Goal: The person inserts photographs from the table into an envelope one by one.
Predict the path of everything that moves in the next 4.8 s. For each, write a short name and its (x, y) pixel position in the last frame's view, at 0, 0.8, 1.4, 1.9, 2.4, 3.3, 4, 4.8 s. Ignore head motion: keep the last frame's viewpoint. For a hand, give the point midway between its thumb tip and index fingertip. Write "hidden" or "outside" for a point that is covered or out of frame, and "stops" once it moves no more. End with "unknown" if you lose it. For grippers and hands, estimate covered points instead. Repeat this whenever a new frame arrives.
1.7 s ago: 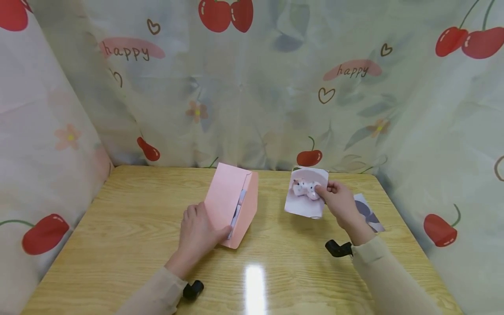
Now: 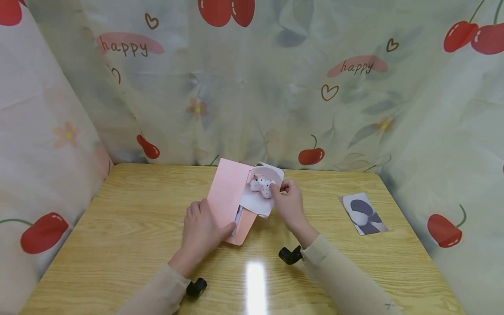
white kittens photo: (262, 189) (250, 203) (248, 205) (246, 208) (242, 210) hidden hidden hidden
right hand: (274, 185) (262, 194) (259, 196) (253, 197) (247, 199) (273, 192) (334, 195) (358, 202)

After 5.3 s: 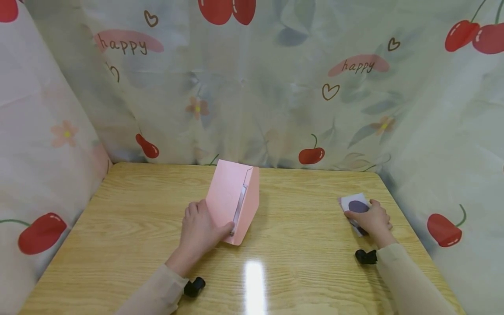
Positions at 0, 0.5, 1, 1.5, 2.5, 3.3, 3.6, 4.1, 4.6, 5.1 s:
dark gray and white photo: (358, 213) (353, 217) (351, 218) (335, 217) (304, 185) (272, 191) (280, 183) (282, 180) (281, 182) (275, 185)
right hand: (355, 204) (352, 207) (352, 208) (336, 203) (314, 181) (283, 186) (290, 181) (294, 178) (291, 180) (285, 186)

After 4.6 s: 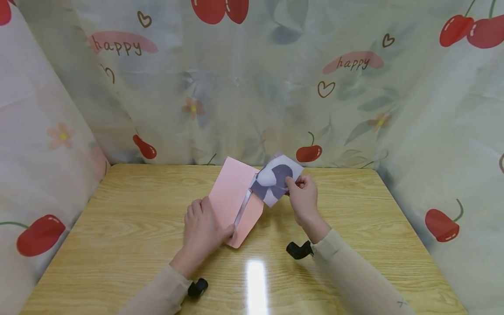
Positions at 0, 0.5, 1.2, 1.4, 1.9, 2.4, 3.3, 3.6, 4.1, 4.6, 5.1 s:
pink envelope: (235, 201) (230, 199) (227, 198) (228, 198) (229, 197) (232, 196) (232, 197) (233, 197) (235, 200) (233, 201) (223, 205)
dark gray and white photo: (276, 180) (270, 183) (266, 190) (261, 193) (253, 198) (255, 199) (249, 203) (247, 204) (243, 207) (241, 208) (229, 210)
left hand: (222, 211) (218, 210) (215, 208) (215, 209) (218, 208) (220, 207) (221, 209) (222, 210) (224, 211) (222, 212) (211, 214)
right hand: (288, 178) (282, 184) (277, 189) (272, 192) (264, 194) (267, 194) (260, 192) (255, 192) (248, 193) (246, 196) (262, 197)

